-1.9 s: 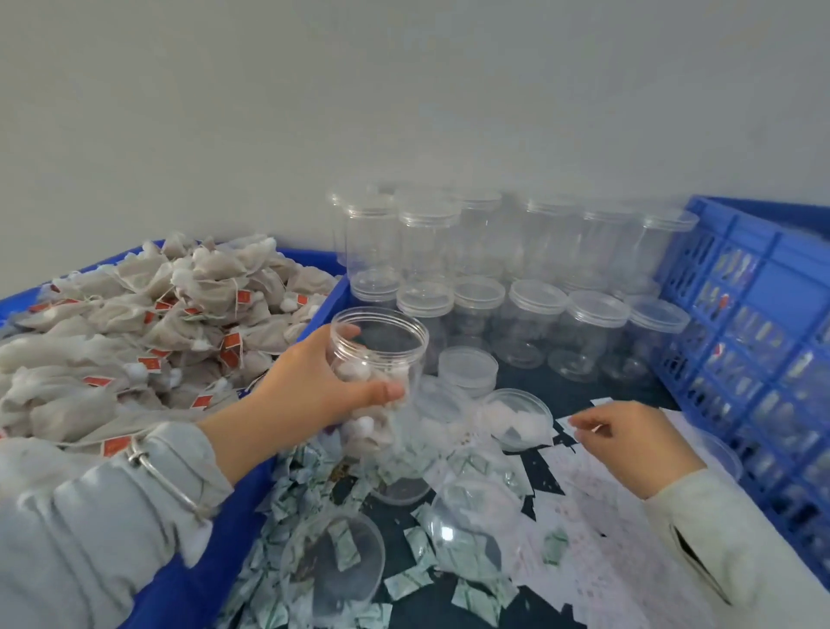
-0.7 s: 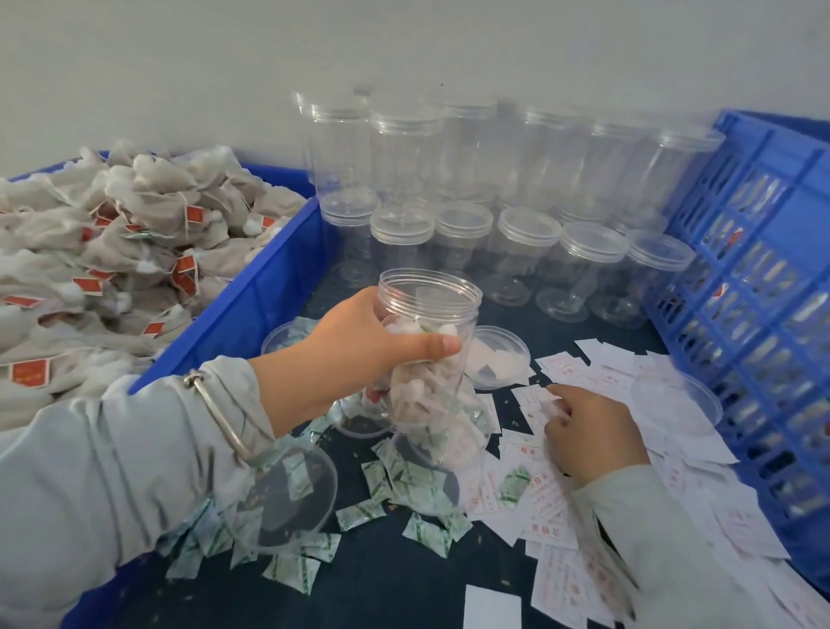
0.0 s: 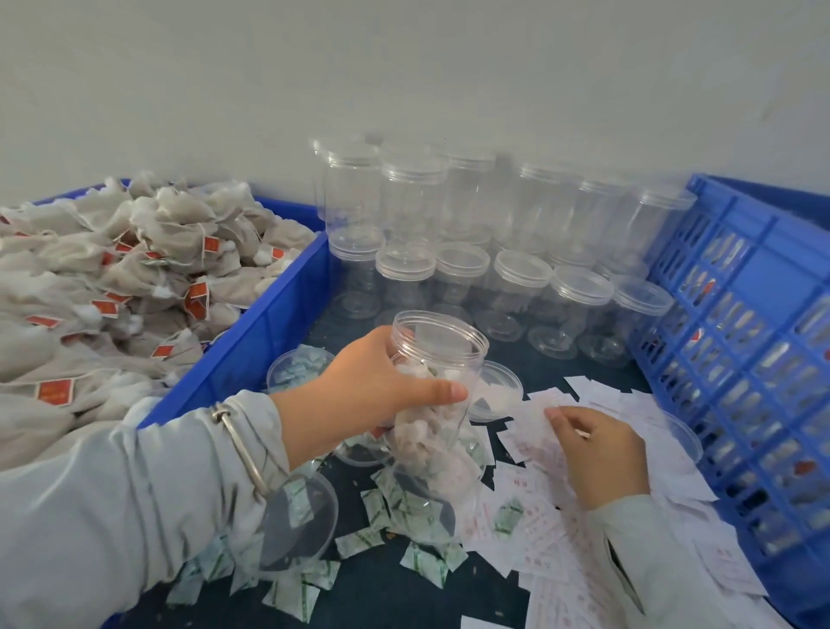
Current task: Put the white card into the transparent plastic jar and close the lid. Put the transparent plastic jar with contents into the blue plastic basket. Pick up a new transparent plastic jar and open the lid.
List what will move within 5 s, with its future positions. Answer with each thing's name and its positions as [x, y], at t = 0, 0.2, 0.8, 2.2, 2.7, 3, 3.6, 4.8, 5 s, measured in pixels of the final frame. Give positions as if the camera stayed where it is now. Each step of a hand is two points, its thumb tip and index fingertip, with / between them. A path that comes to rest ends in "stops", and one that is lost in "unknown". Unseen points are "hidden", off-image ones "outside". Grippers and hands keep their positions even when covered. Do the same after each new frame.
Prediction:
clear plastic jar: [433, 386] [438, 390] [445, 386] outside outside outside hidden hidden hidden
white paper card: [539, 423] [545, 331] hidden hidden hidden hidden hidden hidden hidden
clear plastic jar: [412, 210] [412, 210] [412, 210] [412, 210] [412, 210] [412, 210] [412, 210] [416, 286] [427, 370]
clear plastic jar lid: [415, 169] [415, 169] [415, 169] [415, 169] [415, 169] [415, 169] [415, 169] [381, 256] [396, 348]
left hand: [473, 392]/[429, 345] [481, 403]/[436, 334] [491, 414]/[457, 324] outside outside outside [429, 254]/[446, 240] [375, 258]/[325, 207] [426, 367]/[425, 281]
right hand: [553, 408]/[548, 409] [570, 324]/[567, 321] [445, 342]/[465, 393] outside outside outside [652, 225]/[648, 248] [372, 314]/[411, 232] [397, 413]/[399, 315]

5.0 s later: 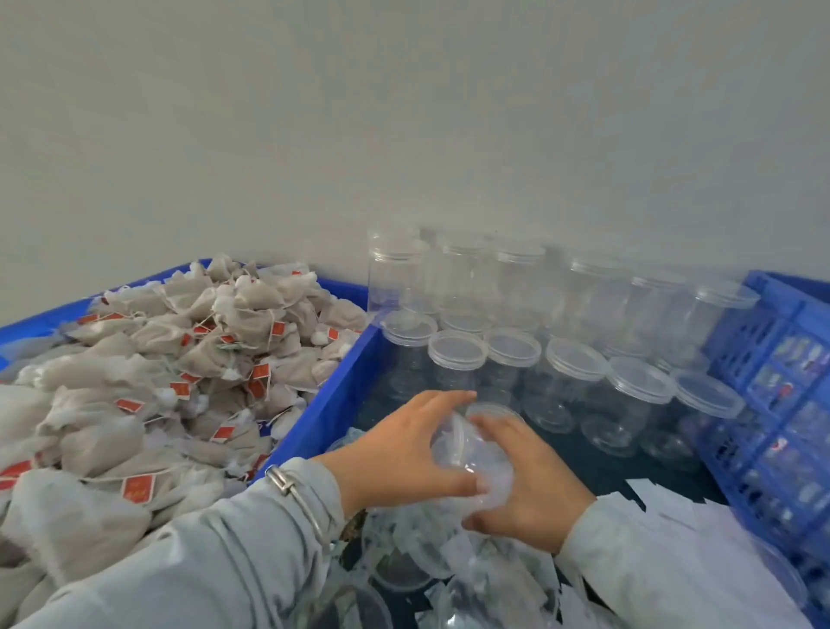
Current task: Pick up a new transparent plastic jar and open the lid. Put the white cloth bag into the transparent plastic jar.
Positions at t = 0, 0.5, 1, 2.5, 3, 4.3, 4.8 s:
clear plastic jar: [477, 464] [479, 486] [545, 478] [426, 521] [423, 523] [426, 534] [423, 534]
clear plastic jar lid: [450, 444] [445, 442] [443, 403] [398, 431] stops
left hand: [491, 479]/[487, 383] [499, 450]/[463, 422] [398, 388]/[412, 397] [276, 424]/[289, 402] [263, 402]/[260, 411] [387, 416]/[411, 393] [268, 410]/[274, 407]
right hand: [456, 525]/[458, 413] [459, 519]/[506, 437] [495, 514]/[579, 448] [369, 626]/[453, 475] [366, 612]/[452, 476] [380, 598]/[453, 483] [380, 600]/[446, 487]

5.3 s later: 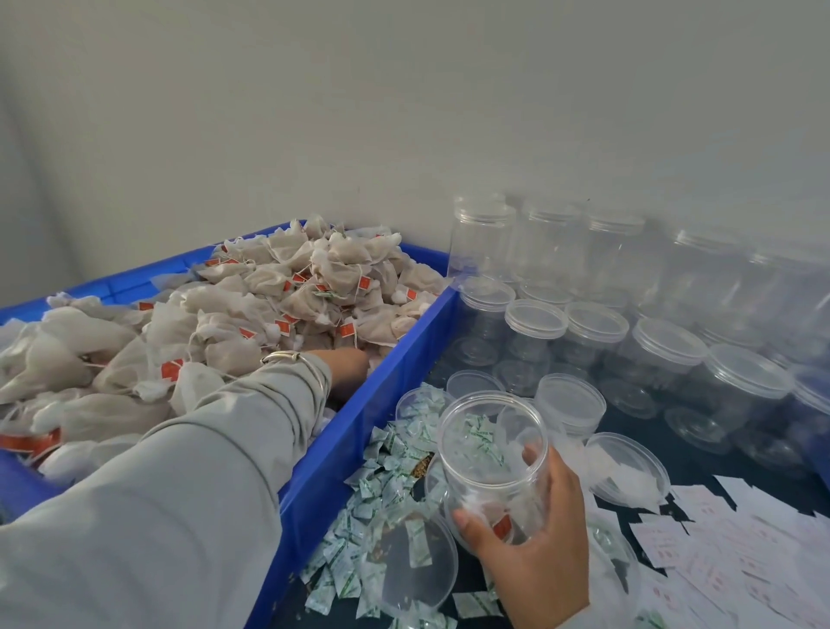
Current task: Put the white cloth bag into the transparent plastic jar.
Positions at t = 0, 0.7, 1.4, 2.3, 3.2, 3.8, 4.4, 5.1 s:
clear plastic jar: [494, 469] [498, 469] [497, 466] [494, 466] [500, 463] [490, 467] [499, 451] [499, 454]
white cloth bag with red tag: hidden [447, 303] [506, 507] [503, 508] [506, 505] hidden hidden hidden
white cloth bag with red tag: hidden hidden hidden hidden [417, 303] [504, 408] [498, 448] [498, 449]
left hand: [366, 381]/[361, 384] [445, 296]/[438, 300] [500, 387]/[516, 388] [321, 385]/[320, 365] [420, 297]/[417, 293] [520, 426]/[519, 405] [373, 291]/[373, 297] [342, 369]/[317, 372]
right hand: [444, 538]/[523, 431] [450, 537]/[524, 433] [454, 522]/[525, 432] [444, 528]/[517, 431] [458, 523]/[526, 431] [433, 520]/[514, 432] [435, 517]/[537, 423] [441, 518]/[529, 425]

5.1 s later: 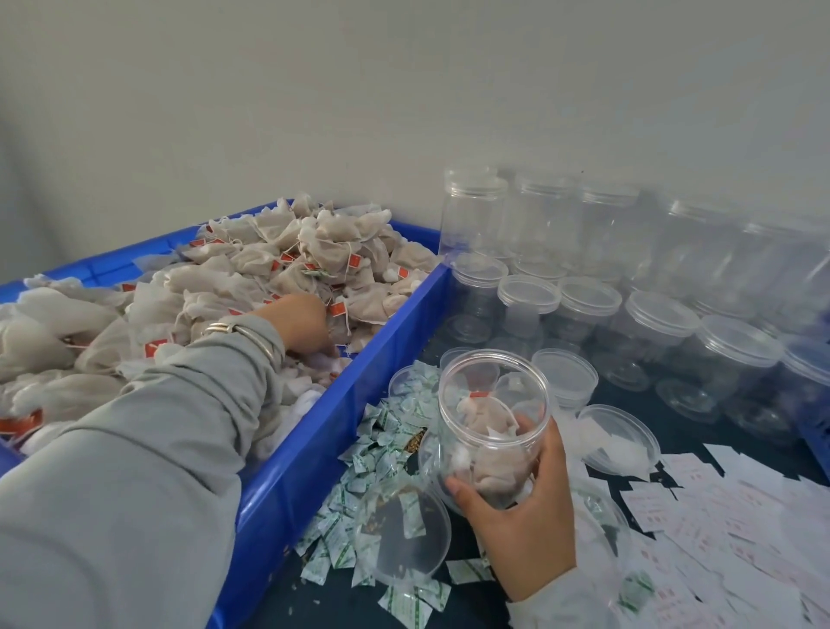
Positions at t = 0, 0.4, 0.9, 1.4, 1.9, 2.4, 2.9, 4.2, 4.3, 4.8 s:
clear plastic jar: [493, 428] [486, 429] [480, 431] [483, 430] [481, 434] [475, 435] [476, 434] [481, 426] stops
white cloth bag with red tag: hidden [420, 304] [484, 427] [488, 429] [485, 427] [479, 429] [481, 428] hidden hidden hidden
white cloth bag with red tag: hidden hidden hidden hidden hidden hidden [395, 283] [517, 350] [512, 354] [488, 359]
left hand: [334, 348]/[309, 352] [424, 280]/[436, 299] [489, 329]/[492, 333] [384, 250]/[394, 250] [330, 348]/[354, 336] [345, 334]/[342, 344] [388, 271]/[417, 210] [456, 317]/[527, 268] [459, 322]/[530, 275] [442, 308]/[508, 275]
right hand: [435, 491]/[522, 399] [432, 489]/[517, 400] [429, 495]/[508, 404] [429, 497]/[508, 403] [430, 496]/[505, 404] [428, 503]/[501, 405] [428, 501]/[498, 405] [435, 487]/[506, 402] stops

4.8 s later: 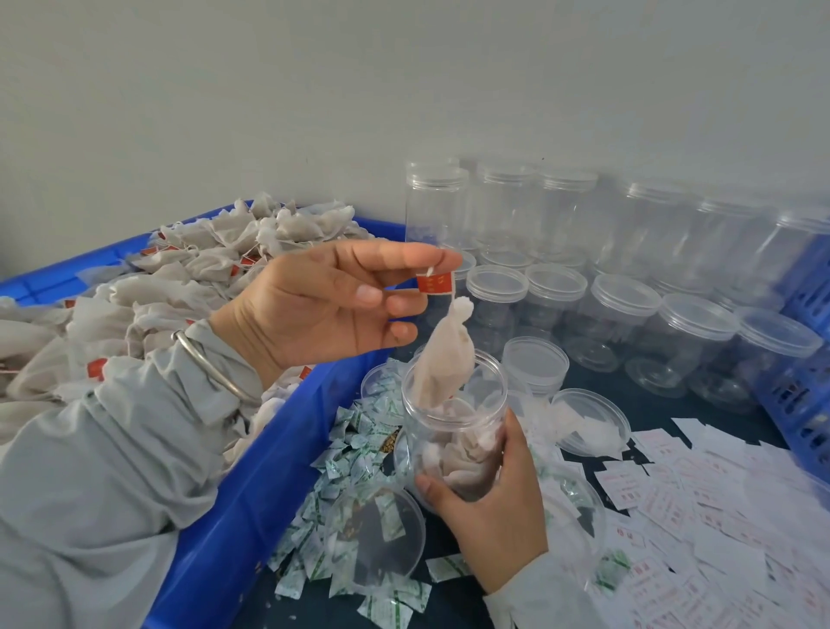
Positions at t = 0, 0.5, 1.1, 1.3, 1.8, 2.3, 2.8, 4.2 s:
clear plastic jar: [455, 424] [450, 425] [484, 412] [483, 414] [471, 416] [459, 420] [454, 423] [478, 414]
white cloth bag with red tag: [444, 357] [431, 408] [458, 393] [461, 391] [451, 399] [440, 402] [457, 415] [463, 402]
left hand: [393, 307]/[458, 269] [388, 309]/[453, 261] [487, 452]/[520, 361] [499, 410]/[499, 316] [480, 384]/[488, 334] [442, 366]/[481, 346] [457, 404]/[450, 362] [450, 325]/[446, 336]
right hand: [405, 490]/[480, 396] [406, 491]/[472, 399] [428, 470]/[486, 395] [426, 464]/[488, 392] [422, 467]/[488, 388] [414, 484]/[484, 393] [418, 476]/[485, 390] [437, 468]/[522, 392]

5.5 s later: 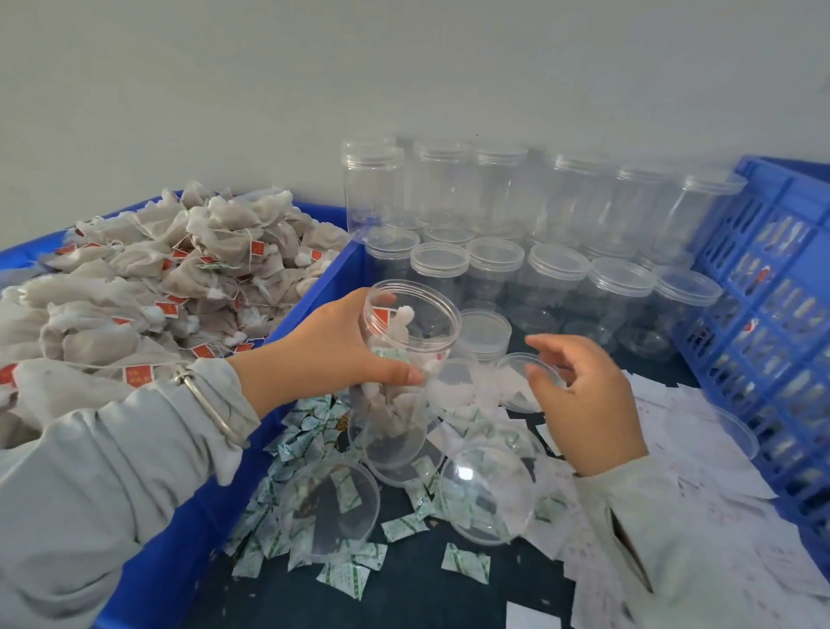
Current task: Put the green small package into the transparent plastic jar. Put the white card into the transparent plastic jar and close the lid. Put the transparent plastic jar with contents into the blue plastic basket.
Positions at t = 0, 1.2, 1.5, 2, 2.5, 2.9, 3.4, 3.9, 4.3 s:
clear plastic jar: [405, 359] [413, 365] [414, 352] [408, 355] [409, 350] [487, 264] outside outside outside
small green packet: [393, 358] [398, 367] [399, 358] [397, 357] [399, 352] [470, 255] outside outside outside
white paper card: hidden [598, 385] [476, 290] [451, 307] [424, 321] [502, 219] outside outside outside
left hand: [428, 380]/[410, 293] [437, 392]/[423, 304] [441, 383]/[425, 292] [433, 381]/[418, 293] [438, 374]/[415, 288] [525, 284]/[486, 198] outside outside outside
right hand: [528, 364]/[521, 336] [602, 385]/[600, 364] [495, 281]/[481, 262] [468, 289]/[457, 303] [453, 289]/[438, 289] [516, 264]/[513, 245] outside outside outside

